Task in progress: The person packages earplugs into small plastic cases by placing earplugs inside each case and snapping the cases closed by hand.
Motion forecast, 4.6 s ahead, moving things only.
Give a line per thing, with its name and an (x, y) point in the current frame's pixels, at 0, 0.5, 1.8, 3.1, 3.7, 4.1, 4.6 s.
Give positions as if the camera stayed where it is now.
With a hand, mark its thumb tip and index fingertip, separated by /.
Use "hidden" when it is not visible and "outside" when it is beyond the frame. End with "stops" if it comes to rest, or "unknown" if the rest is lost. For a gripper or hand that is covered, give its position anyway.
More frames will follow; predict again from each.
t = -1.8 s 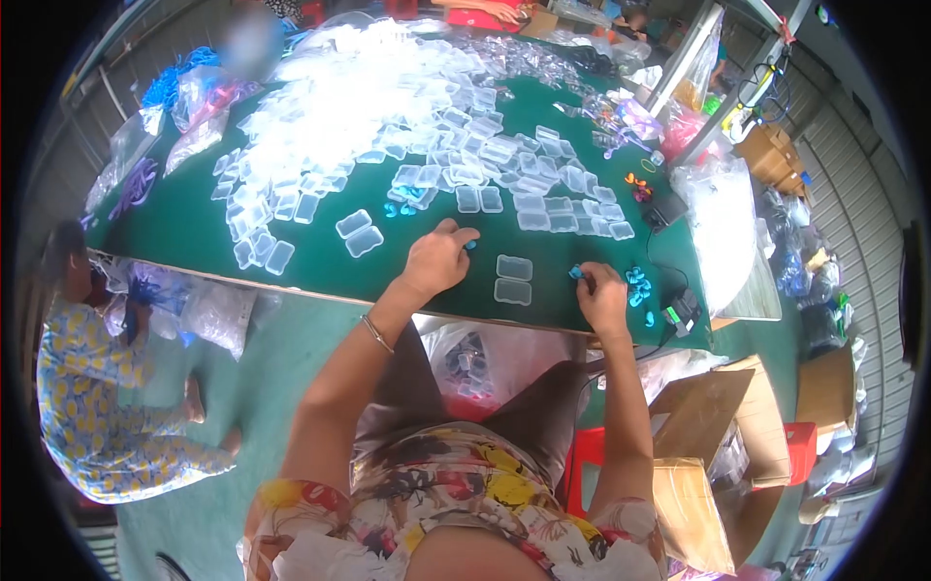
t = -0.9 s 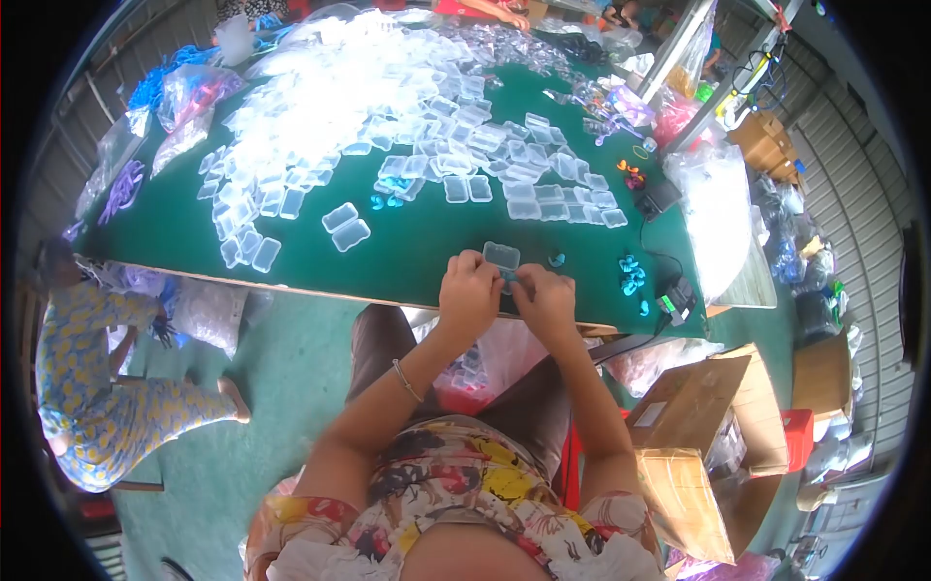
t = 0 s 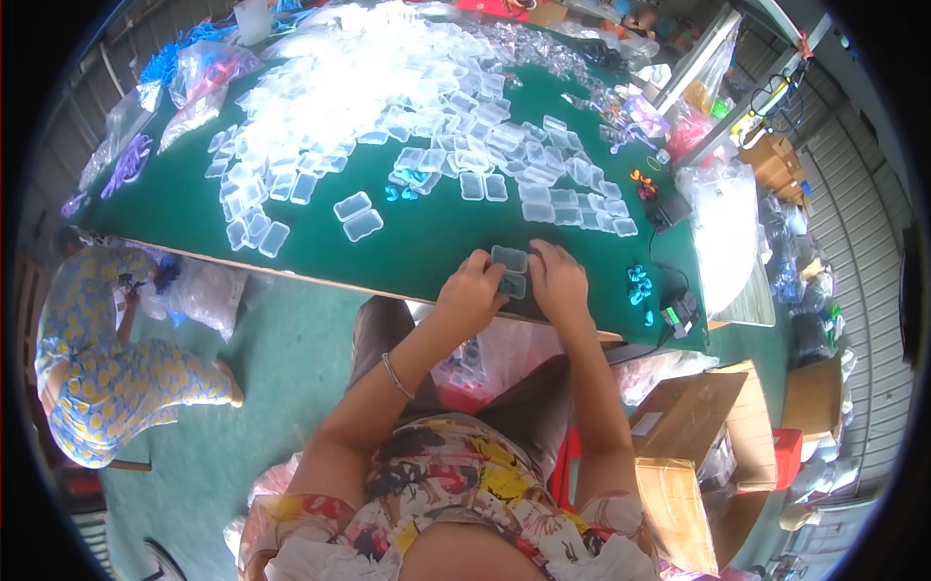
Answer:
clear plastic case: (358, 216) (358, 216) (358, 216) (485, 272) (499, 297) hidden hidden
clear plastic case: (483, 187) (483, 187) (483, 187) (483, 187) (483, 187) (498, 225) (519, 259)
blue earplug: (569, 266) (569, 266) (570, 265) (484, 283) hidden hidden hidden
blue earplug: (409, 195) (409, 195) (409, 195) (409, 195) (409, 195) (409, 195) (443, 219)
left hand: (503, 301)/(500, 275) (509, 295)/(507, 271) (390, 204)/(392, 196) (478, 294)/(474, 253) (492, 308)/(481, 300) (446, 268)/(447, 257) (425, 213)/(424, 207)
right hand: (530, 259)/(535, 247) (522, 287)/(522, 273) (578, 269)/(577, 255) (500, 277)/(499, 254) (501, 248)/(496, 237) (494, 250)/(491, 239) (579, 269)/(581, 260)

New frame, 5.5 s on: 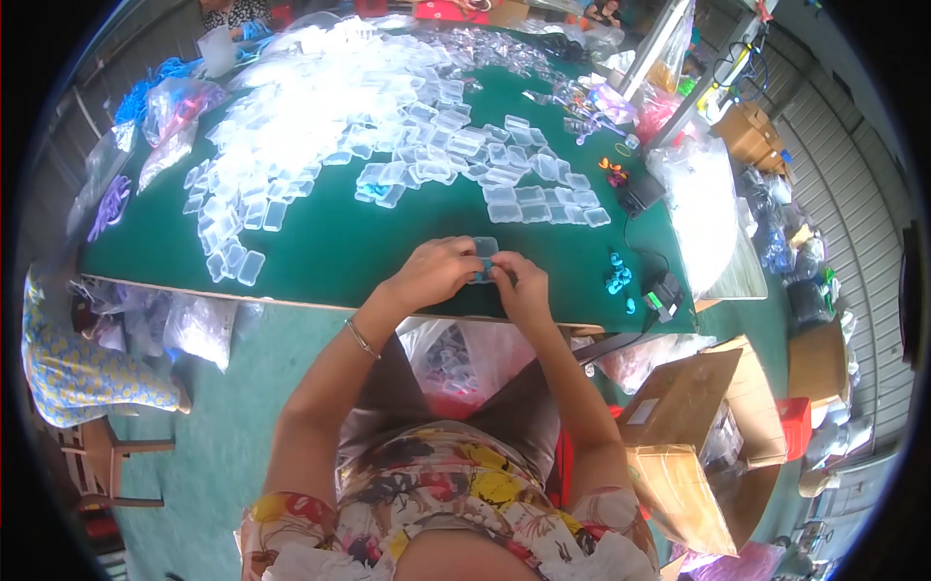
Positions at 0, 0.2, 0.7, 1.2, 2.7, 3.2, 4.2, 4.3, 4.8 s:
clear plastic case: (482, 259) (484, 256) (482, 263) (478, 290) hidden hidden hidden hidden hidden
clear plastic case: (502, 203) (502, 203) (502, 203) (502, 203) (476, 278) (467, 270) (455, 242) stops
clear plastic case: hidden hidden hidden hidden (481, 257) (475, 249) (521, 250) stops
clear plastic case: hidden hidden hidden hidden hidden hidden (373, 171) (374, 170) (382, 214)
left hand: (472, 277)/(478, 270) (473, 274)/(480, 264) (477, 284)/(471, 248) (475, 291)/(464, 290) (475, 255)/(489, 240) (457, 236)/(477, 233) (377, 203)/(375, 193) (374, 199)/(372, 193) (384, 249)/(381, 247)
right hand: (493, 269)/(496, 260) (492, 267)/(494, 262) (495, 259)/(496, 240) (486, 288)/(484, 277) (474, 272)/(484, 245) (466, 259)/(484, 242) (503, 280)/(505, 267) stops

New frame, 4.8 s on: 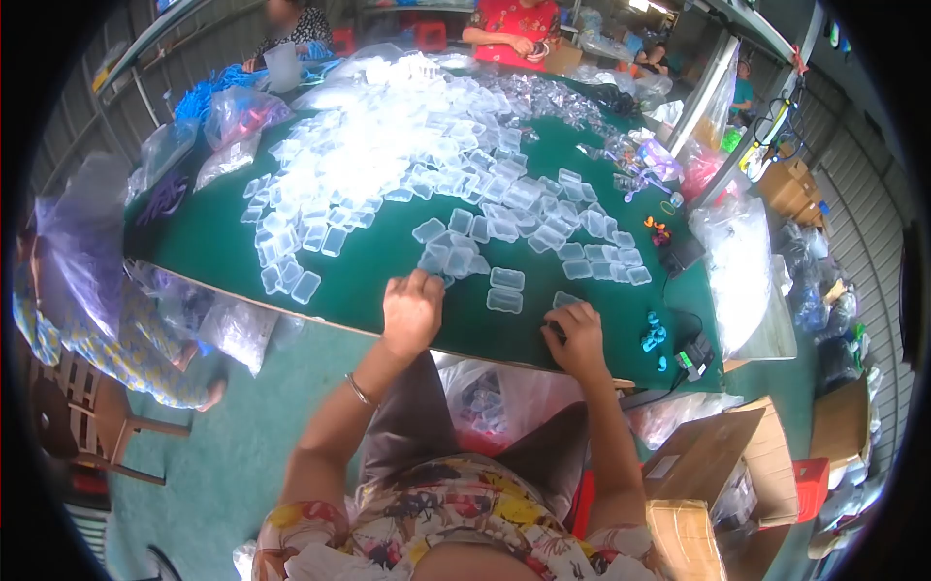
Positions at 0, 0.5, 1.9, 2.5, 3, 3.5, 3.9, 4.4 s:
clear plastic case: (567, 306) (569, 316) (569, 316) (569, 316) (570, 317) (571, 321) (575, 331) hidden
clear plastic case: (445, 260) (475, 264) stops
clear plastic case: (460, 244) (484, 274) (509, 258) stops
left hand: (440, 290)/(437, 288) (456, 333)/(455, 331) (490, 317)/(492, 311) (544, 324)/(552, 320) (550, 322)/(560, 319) (553, 340)/(557, 319) (560, 342)/(564, 319) (538, 388)/(528, 379)
right hand: (547, 330)/(550, 320) (503, 314)/(499, 292) (632, 334)/(633, 328) (644, 342)/(650, 341) (620, 346)/(619, 337) (582, 312)/(584, 300) (574, 336)/(579, 322) (540, 325)/(539, 312)

